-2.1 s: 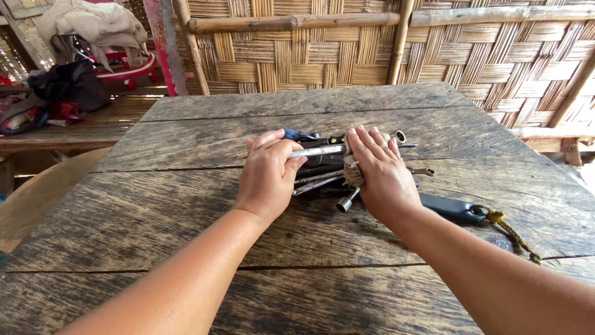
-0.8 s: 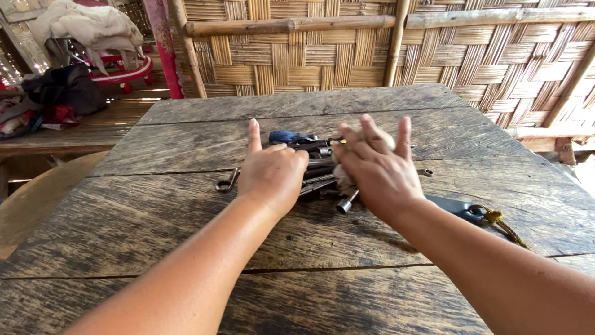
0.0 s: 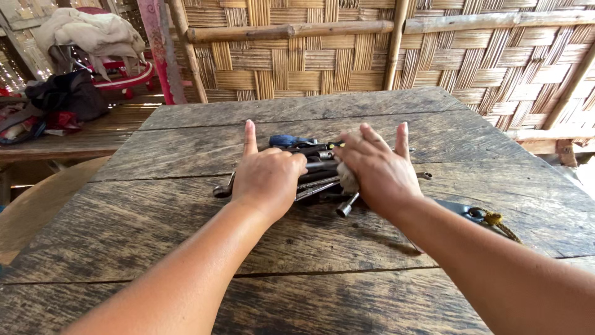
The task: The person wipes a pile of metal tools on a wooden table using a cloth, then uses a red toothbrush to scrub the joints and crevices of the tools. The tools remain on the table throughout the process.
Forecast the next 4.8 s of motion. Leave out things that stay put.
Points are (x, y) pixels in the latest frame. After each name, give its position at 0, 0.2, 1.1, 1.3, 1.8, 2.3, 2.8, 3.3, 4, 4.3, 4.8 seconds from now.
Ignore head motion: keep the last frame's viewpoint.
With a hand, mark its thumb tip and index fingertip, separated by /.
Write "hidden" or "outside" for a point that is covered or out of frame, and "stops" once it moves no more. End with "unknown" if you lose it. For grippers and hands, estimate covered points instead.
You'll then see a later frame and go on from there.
long silver offset ring wrench: (311, 166) (310, 162) (308, 155) (303, 156) (303, 156) (302, 155) (330, 147) (326, 141) (317, 142) (319, 143) (325, 143)
crumpled beige cloth: (350, 167) (346, 168) (352, 163) (334, 166) (330, 166) (331, 163) (357, 147) (377, 139) (326, 164) (347, 160) (344, 168)
left hand: (302, 165)/(296, 178) (300, 163)/(304, 166) (314, 162)/(312, 155) (297, 147)/(301, 162) (295, 156)/(303, 161) (301, 156)/(299, 164) (331, 136)/(334, 128) (292, 159)/(286, 161) (286, 148)/(292, 156) (293, 144)/(295, 152) (300, 135)/(297, 142)
right hand: (353, 168)/(333, 144) (350, 178)/(332, 144) (349, 176)/(343, 137) (336, 166)/(330, 124) (344, 175)/(332, 128) (344, 176)/(330, 138) (348, 154)/(355, 126) (372, 144)/(373, 118) (346, 170)/(316, 132) (353, 164)/(351, 113) (348, 181)/(346, 144)

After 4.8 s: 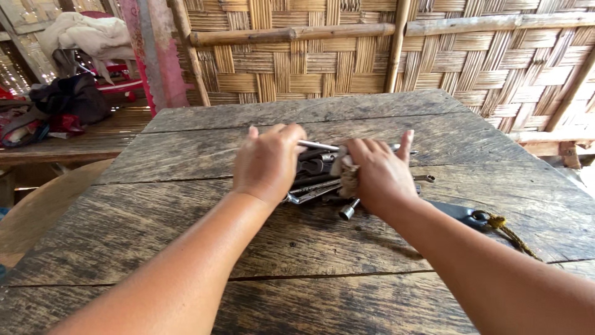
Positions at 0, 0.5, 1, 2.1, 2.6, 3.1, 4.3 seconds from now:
long silver offset ring wrench: (327, 147) (336, 145) (343, 152) (352, 155) (343, 157) (340, 151) (315, 160)
crumpled beige cloth: (347, 171) (354, 161) (361, 166) (331, 171) (351, 171) (330, 173) (349, 167)
left hand: (303, 139)/(300, 146) (321, 149)/(319, 157) (327, 159)/(322, 153) (313, 157)/(326, 150) (308, 172)/(315, 162) (311, 152)/(314, 158) (294, 163)/(301, 174)
right hand: (351, 185)/(348, 148) (352, 171)/(353, 136) (359, 180)/(355, 141) (341, 176)/(337, 151) (364, 164)/(346, 150) (352, 174)/(328, 132) (347, 190)/(345, 138)

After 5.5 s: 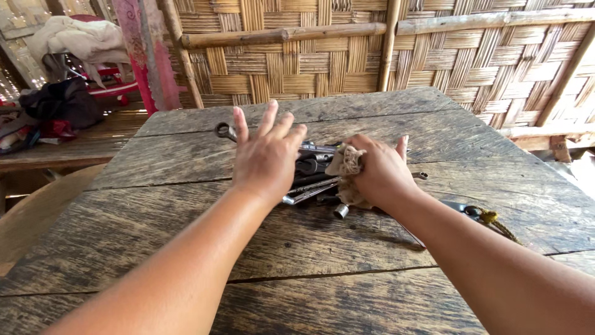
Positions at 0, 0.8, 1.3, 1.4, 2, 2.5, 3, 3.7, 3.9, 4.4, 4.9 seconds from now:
long silver offset ring wrench: (305, 147) (290, 133) (303, 115) (305, 115) (325, 148) (341, 150) (331, 153) (344, 156) (348, 156) (348, 162) (348, 150)
crumpled beige cloth: (348, 170) (329, 186) (326, 185) (325, 186) (345, 165) (366, 166) (347, 168) (358, 171) (358, 170) (369, 171) (327, 166)
left hand: (298, 136)/(306, 126) (296, 140)/(304, 127) (327, 142)/(291, 115) (336, 140)/(296, 103) (307, 137)/(323, 134) (319, 161)/(317, 142) (319, 160)/(312, 157) (321, 170)/(313, 157) (321, 164)/(321, 162) (306, 168)/(312, 163) (304, 154)/(307, 161)
right hand: (349, 174)/(345, 152) (324, 185)/(322, 162) (324, 184)/(327, 170) (317, 186)/(327, 173) (350, 177)/(342, 120) (357, 156)/(357, 136) (356, 176)/(335, 122) (346, 171)/(358, 154) (347, 169)/(358, 152) (361, 166)/(367, 151) (343, 164)/(329, 145)

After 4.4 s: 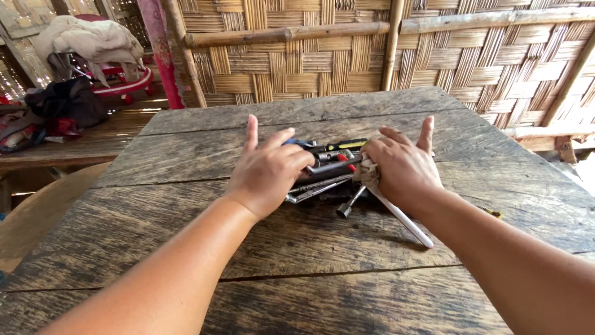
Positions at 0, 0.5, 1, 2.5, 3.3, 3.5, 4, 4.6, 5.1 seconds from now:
long silver offset ring wrench: (348, 163) (348, 151) (335, 156) (279, 163) (262, 165) (269, 163) (267, 165) stops
crumpled beige cloth: (369, 172) (327, 167) (357, 165) (334, 160) (350, 149) (342, 150) (340, 154) (341, 148) (349, 142)
left hand: (306, 170)/(311, 165) (303, 156)/(306, 163) (311, 163)/(309, 163) (301, 152)/(309, 156) (283, 152)/(297, 149) (290, 153)/(303, 145) (285, 152)/(300, 150) (279, 155)/(295, 164) (280, 158)/(293, 167)
right hand: (361, 167)/(366, 152) (343, 165)/(328, 147) (360, 170)/(357, 148) (331, 173)/(331, 141) (345, 159)/(350, 116) (339, 155)/(340, 131) (357, 157)/(338, 150) (336, 150)/(343, 141) (342, 148)/(338, 116)

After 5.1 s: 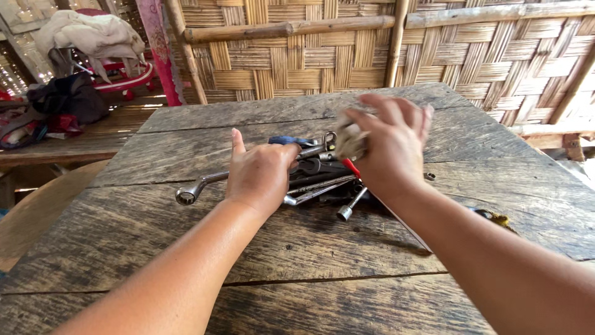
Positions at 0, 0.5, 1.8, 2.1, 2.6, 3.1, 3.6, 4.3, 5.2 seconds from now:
long silver offset ring wrench: (262, 166) (261, 164) (268, 162) (273, 163) (300, 152) (301, 161) (310, 160) (307, 155) (318, 133)
crumpled beige cloth: (351, 140) (328, 174) (324, 167) (325, 161) (341, 160) (326, 166) (340, 168) (332, 174) (349, 146)
red and white toothbrush: (388, 207) hidden hidden hidden hidden (395, 216) (375, 221) stops
left hand: (280, 157)/(294, 166) (291, 158)/(299, 166) (290, 146)/(298, 152) (288, 159)/(299, 167) (305, 149)/(295, 166) (298, 165)/(300, 172) (315, 174)/(306, 169) (305, 159)/(294, 166) (288, 140)/(274, 155)
right hand: (345, 147)/(340, 114) (335, 181)/(313, 154) (339, 166)/(311, 131) (342, 167)/(330, 144) (357, 162)/(337, 123) (337, 177)/(322, 138) (349, 165)/(340, 141) (347, 188)/(327, 138) (357, 146)/(345, 120)

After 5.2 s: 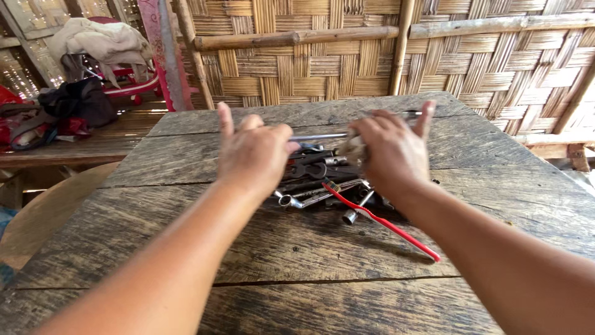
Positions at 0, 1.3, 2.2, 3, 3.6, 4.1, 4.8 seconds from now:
long silver offset ring wrench: (324, 137) (305, 174) (330, 179) (321, 177) (304, 166) (305, 158) (308, 157)
crumpled beige cloth: (353, 150) (307, 195) (366, 156) (363, 151) (338, 176) (317, 178) (341, 162)
left hand: (294, 143)/(280, 157) (286, 172)/(282, 170) (310, 175)/(316, 168) (313, 167)/(316, 168) (301, 156)/(302, 164) (295, 153)/(298, 163) (286, 157)/(293, 165)
right hand: (361, 150)/(349, 124) (325, 216)/(310, 153) (387, 155)/(352, 142) (359, 166)/(346, 121) (356, 177)/(331, 158) (334, 178)/(308, 136) (345, 170)/(342, 142)

